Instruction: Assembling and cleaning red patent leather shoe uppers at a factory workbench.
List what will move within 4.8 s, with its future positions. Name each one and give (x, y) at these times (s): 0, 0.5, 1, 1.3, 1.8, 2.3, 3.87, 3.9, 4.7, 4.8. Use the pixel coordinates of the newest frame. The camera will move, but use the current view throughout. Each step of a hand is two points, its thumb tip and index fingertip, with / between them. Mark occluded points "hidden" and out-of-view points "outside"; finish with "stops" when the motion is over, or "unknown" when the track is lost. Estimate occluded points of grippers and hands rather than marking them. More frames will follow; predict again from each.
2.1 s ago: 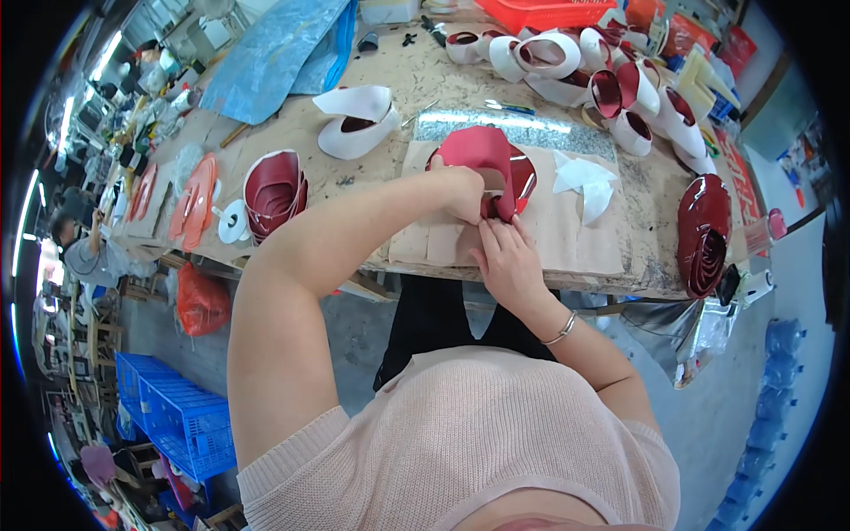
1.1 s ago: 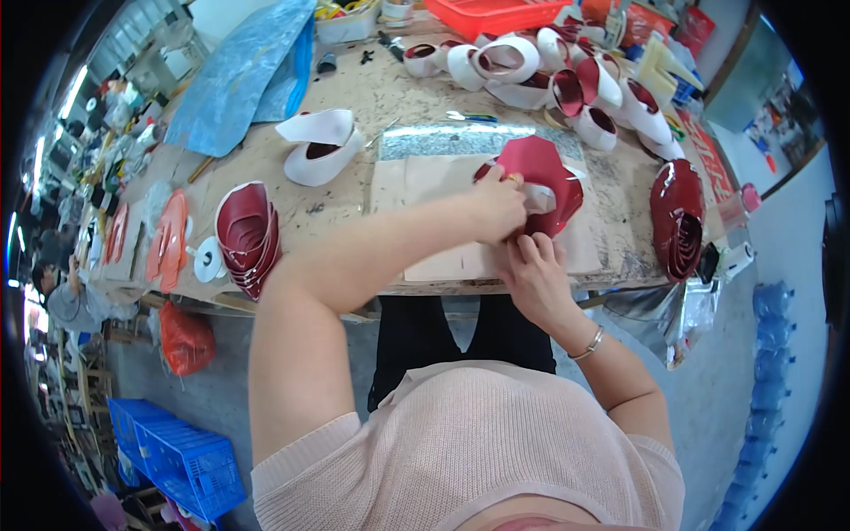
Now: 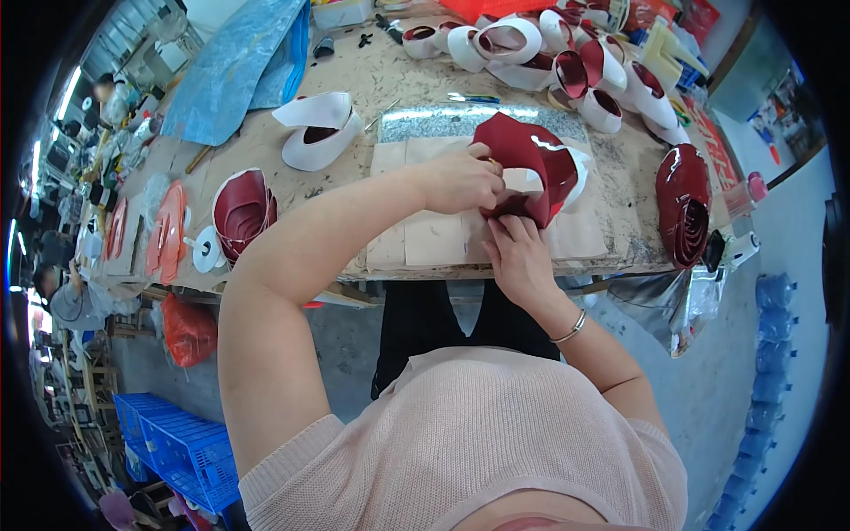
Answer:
red patent leather shoe upper: (529, 165) (490, 176) (495, 176) (475, 174) (472, 171) (469, 185) (475, 162) (479, 148) (444, 156) (438, 156)
left hand: (475, 205)/(480, 206) (462, 209)/(467, 200) (444, 203)/(459, 195) (444, 210)/(441, 202) (444, 209)/(441, 200) (430, 210)/(428, 208) (526, 241)/(516, 213) (518, 229)/(510, 206) (420, 237)/(430, 224) (422, 238)/(430, 224)
right hand: (489, 244)/(495, 220) (489, 242)/(491, 219) (466, 241)/(474, 224) (479, 239)/(482, 216) (463, 236)/(469, 213) (450, 235)/(458, 212) (516, 147)/(504, 145) (521, 139)/(507, 138) (451, 216)/(458, 201) (450, 213)/(458, 201)

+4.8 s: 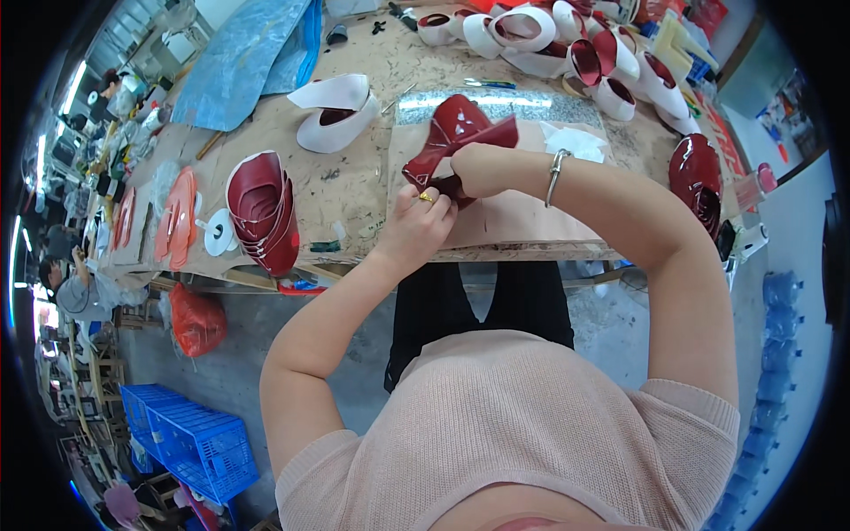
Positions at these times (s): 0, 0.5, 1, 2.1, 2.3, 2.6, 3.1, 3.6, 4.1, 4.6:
red patent leather shoe upper: (456, 138) (466, 146) (483, 150) (485, 166) (486, 167) (487, 161) (501, 178) (505, 178) (528, 163) (484, 92)
left hand: (439, 219)/(448, 205) (496, 255)/(470, 203) (499, 262)/(483, 203) (496, 265)/(492, 202) (506, 264)/(503, 200) (509, 262)/(507, 197) (510, 264)/(510, 197) (519, 249)/(520, 201) (470, 208)/(458, 201) (485, 187)/(482, 184)
right hand: (467, 195)/(475, 183) (479, 192)/(483, 183) (492, 189)/(494, 183) (508, 184)/(513, 176) (507, 186)/(511, 179) (546, 185)/(531, 177) (532, 194)/(539, 183) (538, 191)/(537, 169) (488, 223)/(486, 189) (506, 183)/(512, 148)

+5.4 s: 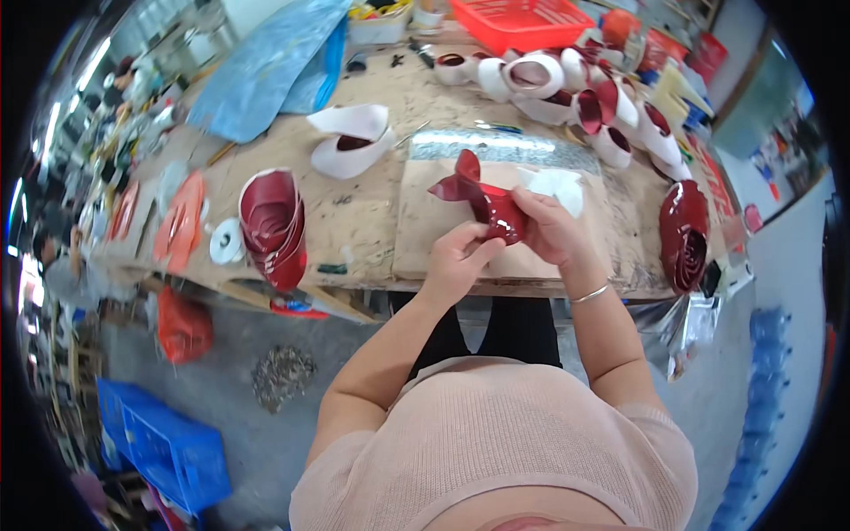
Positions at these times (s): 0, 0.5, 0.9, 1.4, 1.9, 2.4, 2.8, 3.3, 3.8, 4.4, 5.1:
red patent leather shoe upper: (486, 204) (483, 199) (469, 221) (489, 210) (478, 225) (475, 238) (476, 240) (469, 246) (481, 243) (471, 240) (479, 235)
left hand: (503, 243)/(500, 239) (486, 240)/(483, 226) (456, 240)/(458, 222) (465, 230)/(474, 204) (450, 235)/(443, 227) (453, 221)/(441, 220) (462, 263)/(455, 242) (459, 280)/(453, 250) (467, 259)/(454, 230) (436, 250)/(450, 233) (447, 244)/(466, 219)
right hand: (521, 185)/(499, 195) (513, 194)/(494, 200) (485, 266)/(490, 259) (484, 277)/(490, 269) (516, 216)/(520, 211) (493, 223)/(497, 207) (461, 221)/(466, 204) (448, 222)/(457, 205) (457, 218)/(461, 202) (462, 209)/(472, 201) (485, 212)/(480, 191)

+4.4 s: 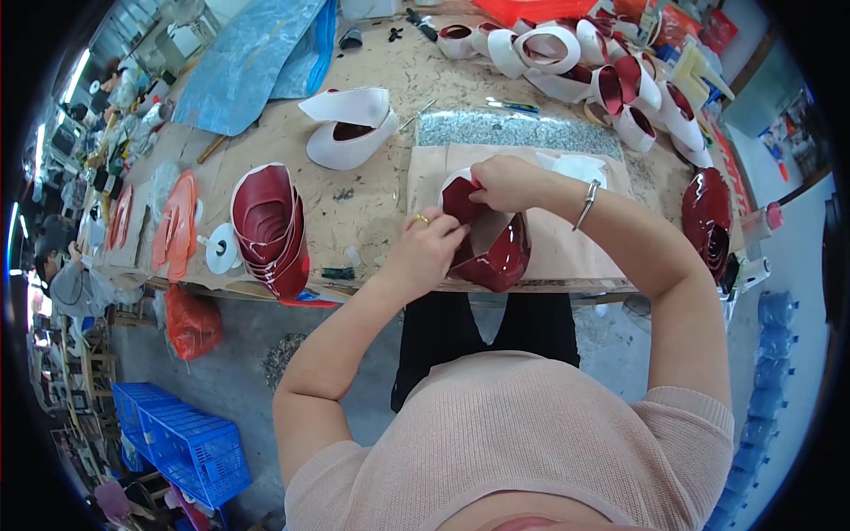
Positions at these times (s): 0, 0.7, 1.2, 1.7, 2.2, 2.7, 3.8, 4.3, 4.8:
red patent leather shoe upper: (486, 235) (492, 228) (493, 228) (497, 228) (500, 227) (502, 228) (500, 227) (501, 220) (512, 174)
left hand: (449, 248)/(463, 229) (460, 241)/(480, 213) (480, 240)/(495, 209) (490, 233)/(506, 206) (502, 232)/(515, 208) (502, 222)/(514, 195) (509, 244)/(528, 208) (497, 145)/(480, 109) (481, 243)/(489, 215)
right hand: (476, 201)/(485, 190) (500, 204)/(494, 179) (514, 203)/(502, 174) (527, 206)/(513, 172) (537, 214)/(549, 209) (531, 201)/(525, 190) (539, 207)/(546, 203) (539, 201)/(545, 191) (528, 198)/(557, 159)

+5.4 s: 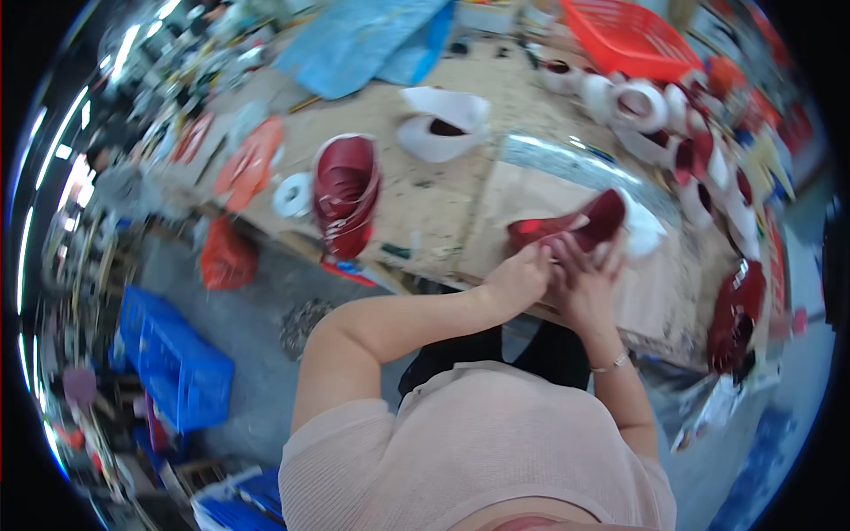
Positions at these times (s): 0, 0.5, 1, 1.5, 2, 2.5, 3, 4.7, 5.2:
red patent leather shoe upper: (571, 226) (342, 167) (348, 162) stops
red shoe upper with white backing: (437, 138) (437, 138) (462, 142) (572, 177) (511, 178) (553, 198) stops
red shoe upper with white backing: (449, 108) (449, 108) (428, 99) (444, 152) (462, 117) stops
bunch of thin white patches: (643, 228) (643, 228) (643, 228) (643, 228) (643, 228) (617, 226) (603, 256) (648, 260) (648, 260)
left hand: (528, 275)/(538, 252) (376, 201)/(354, 198) (488, 113)/(476, 90) (455, 136)/(444, 112) (514, 218)/(514, 167) (582, 246)/(583, 202) (581, 263)/(586, 264) (543, 244)/(542, 218) (543, 235)/(535, 211)
right hand: (559, 272)/(566, 246) (555, 282)/(559, 265) (559, 280)/(567, 262) (573, 191)/(581, 172) (602, 231)/(622, 212) (617, 233)/(631, 216) (616, 273)/(616, 262) (571, 239)/(579, 227) (567, 236)/(581, 224)

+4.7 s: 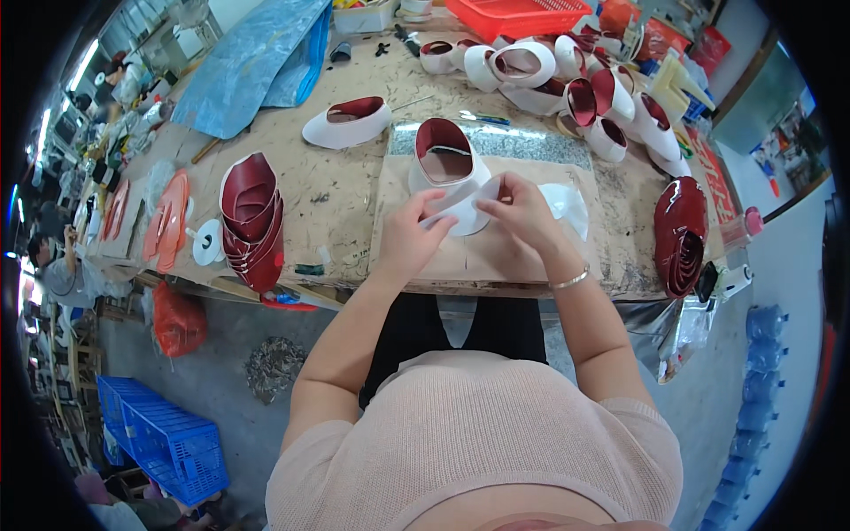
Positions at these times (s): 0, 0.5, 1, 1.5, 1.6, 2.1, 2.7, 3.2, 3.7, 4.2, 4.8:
red shoe upper with white backing: (448, 169) (448, 169) (448, 169) (448, 169) (457, 205) (467, 235) (424, 226) (370, 176) (436, 212) (477, 192) (439, 188)
white toe reinforcement patch: (465, 206) (460, 207) (444, 206) (458, 220) (474, 238) (482, 253) hidden hidden hidden hidden hidden
left hand: (449, 223)/(441, 198) (448, 214)/(435, 193) (500, 268)/(475, 210) (469, 265)/(445, 224) (471, 253)/(461, 220) (479, 217)/(478, 212) (415, 195)/(429, 175) (370, 198)/(399, 176) (362, 207)/(388, 194) (424, 217)/(433, 211) (392, 184)/(420, 174)
right hand: (477, 210)/(483, 196) (474, 209)/(487, 193) (497, 195)/(501, 174) (479, 255)/(479, 215) (487, 279)/(487, 232) (500, 250)/(490, 230) (470, 204)/(445, 194) (482, 185)/(485, 176) (463, 159)/(464, 151) (491, 181)/(481, 180) (479, 182)/(457, 181)

